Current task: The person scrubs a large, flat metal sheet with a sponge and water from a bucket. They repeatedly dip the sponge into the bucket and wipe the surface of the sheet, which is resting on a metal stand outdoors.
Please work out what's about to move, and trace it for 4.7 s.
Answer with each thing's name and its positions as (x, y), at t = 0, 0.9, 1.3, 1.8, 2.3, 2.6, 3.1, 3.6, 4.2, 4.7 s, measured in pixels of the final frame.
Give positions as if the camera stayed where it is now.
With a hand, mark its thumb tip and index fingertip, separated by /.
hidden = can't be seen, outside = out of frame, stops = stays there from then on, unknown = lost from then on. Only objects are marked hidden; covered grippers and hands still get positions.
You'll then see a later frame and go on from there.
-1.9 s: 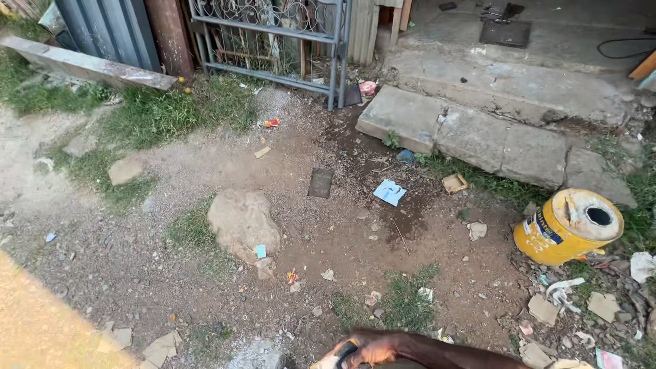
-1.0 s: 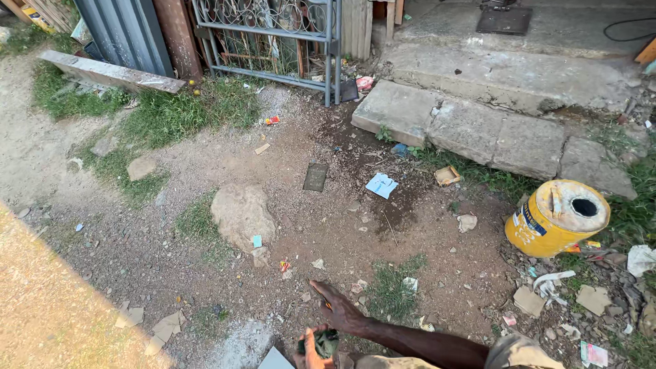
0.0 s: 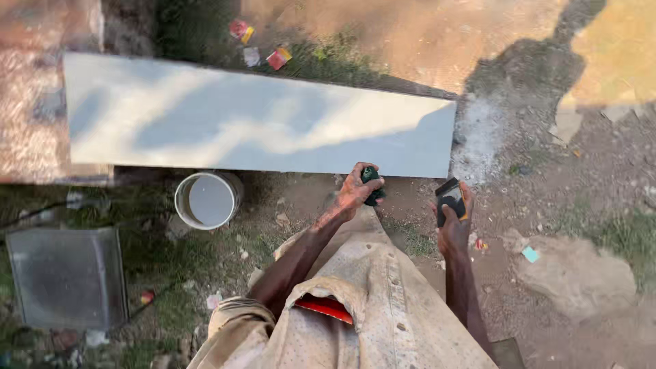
dark green sponge: (372, 184) (226, 281) (212, 213) (204, 209) (113, 153) hidden hidden hidden hidden (215, 174)
dark sandpaper-wrapped sanding block: (450, 201) (216, 213) (202, 200) (190, 199) (106, 157) (89, 159) (80, 161) (71, 163) (94, 163) (133, 150)
left hand: (380, 181)/(374, 170) (221, 273)/(223, 273) (214, 209)/(212, 214) (198, 203)/(199, 205) (119, 151)/(103, 157) (169, 141)/(157, 135) (167, 142)/(154, 138) (168, 140)/(154, 137) (165, 142)/(150, 141) (219, 171)/(207, 172)
right hand: (441, 205)/(461, 182) (219, 221)/(205, 210) (217, 205)/(202, 203) (192, 201)/(185, 198) (124, 162)/(108, 163) (109, 164)/(92, 165) (108, 159)/(99, 164) (91, 160)/(85, 168) (109, 157)/(104, 168) (148, 151)/(149, 158)

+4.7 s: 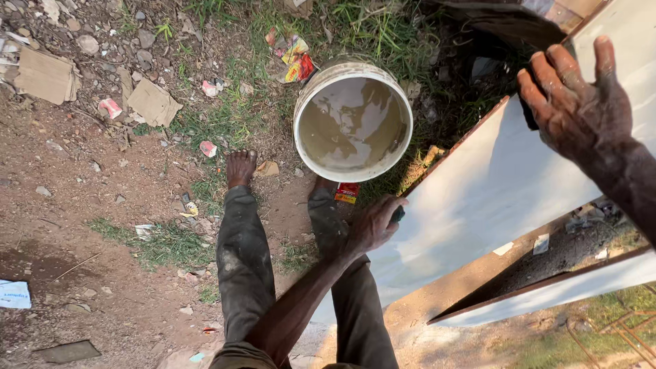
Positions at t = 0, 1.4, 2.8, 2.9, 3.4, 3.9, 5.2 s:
dark green sponge: (397, 213) (386, 197) (337, 218) (334, 222) (303, 242) (289, 255) (293, 262)
dark sandpaper-wrapped sanding block: (543, 87) (460, 154) (555, 68) (457, 157) (403, 210) (417, 192) (373, 242)
left hand: (398, 221)/(406, 201) (387, 201)/(384, 184) (344, 221)/(338, 202) (342, 226)/(335, 207) (311, 247)/(306, 229) (296, 259)/(291, 243) (301, 265)/(298, 251)
right hand: (517, 123)/(500, 96) (472, 175)/(456, 148) (507, 102)/(547, 54) (438, 185)/(444, 154) (407, 225)/(398, 202) (407, 213)/(401, 188) (363, 250)/(365, 222)

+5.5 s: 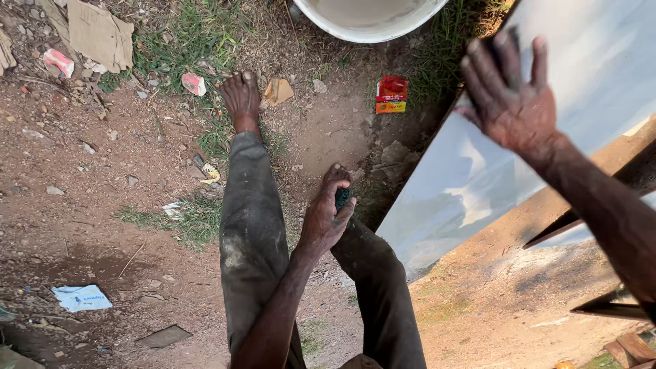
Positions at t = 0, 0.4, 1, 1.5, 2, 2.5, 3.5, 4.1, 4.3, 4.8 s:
dark green sponge: (341, 197) (342, 196) (315, 116) outside (497, 180) (493, 147) (493, 148) (449, 217) (437, 235) (425, 255)
dark sandpaper-wrapped sanding block: (497, 56) (452, 134) (398, 229) (365, 186) (389, 160) (377, 203) (381, 218) (365, 242) (358, 269) (353, 268)
left hand: (355, 201)/(346, 185) (354, 197)/(344, 177) (331, 118)/(326, 93) (367, 4)/outside (497, 168)/(515, 174) (475, 153)/(486, 156) (474, 147)/(489, 154) (479, 121)/(488, 118) (428, 236)/(435, 236) (419, 256)/(423, 259)
right hand: (454, 128)/(458, 89) (470, 75)/(484, 48) (399, 214)/(404, 187) (379, 199)/(377, 180) (408, 189)/(395, 171) (394, 202)/(368, 204) (395, 219)/(372, 227) (374, 246)/(360, 250) (370, 266)/(355, 268) (363, 268)/(350, 269)

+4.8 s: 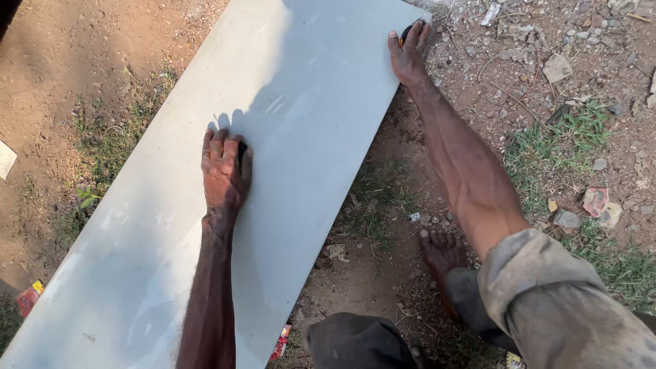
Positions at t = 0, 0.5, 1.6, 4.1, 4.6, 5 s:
dark green sponge: (241, 154) (248, 148) (246, 146) hidden outside outside
dark sandpaper-wrapped sanding block: (410, 33) (427, 10) (415, 47) outside outside outside
left hand: (254, 150)/(247, 136) (252, 150)/(245, 137) (253, 144)/(246, 132) outside outside outside
right hand: (388, 35)/(418, 23) (408, 21)/(430, 22) (403, 36)/(413, 40) outside outside outside

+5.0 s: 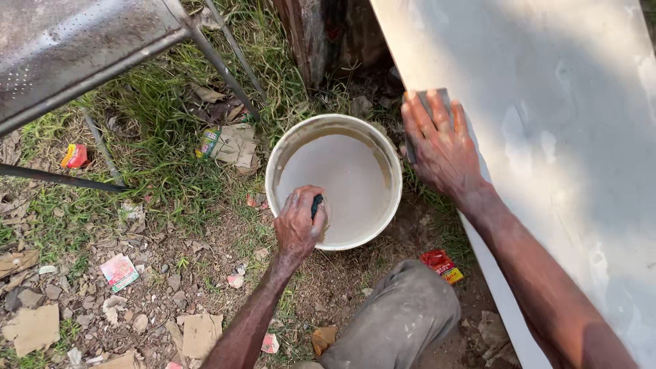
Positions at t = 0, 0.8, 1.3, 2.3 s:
dark sandpaper-wrapped sanding block: (426, 116) outside outside (437, 137)
right hand: (408, 149)/(411, 111) outside outside (392, 163)/(412, 112)

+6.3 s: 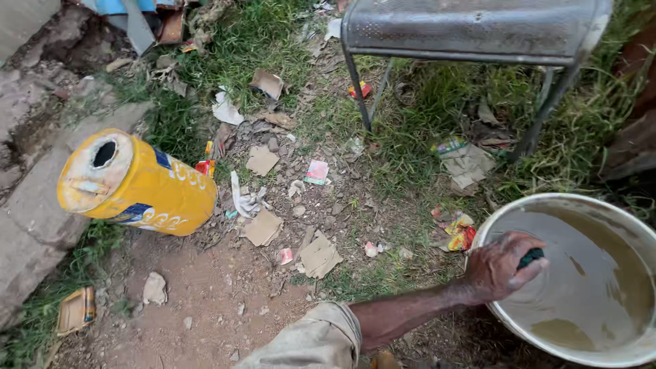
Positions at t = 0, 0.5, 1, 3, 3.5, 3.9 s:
dark green sponge: (531, 258) (542, 250) (552, 242) outside outside outside
left hand: (537, 267)/(530, 248) (490, 215)/(487, 202) (561, 255)/(558, 237) outside outside outside

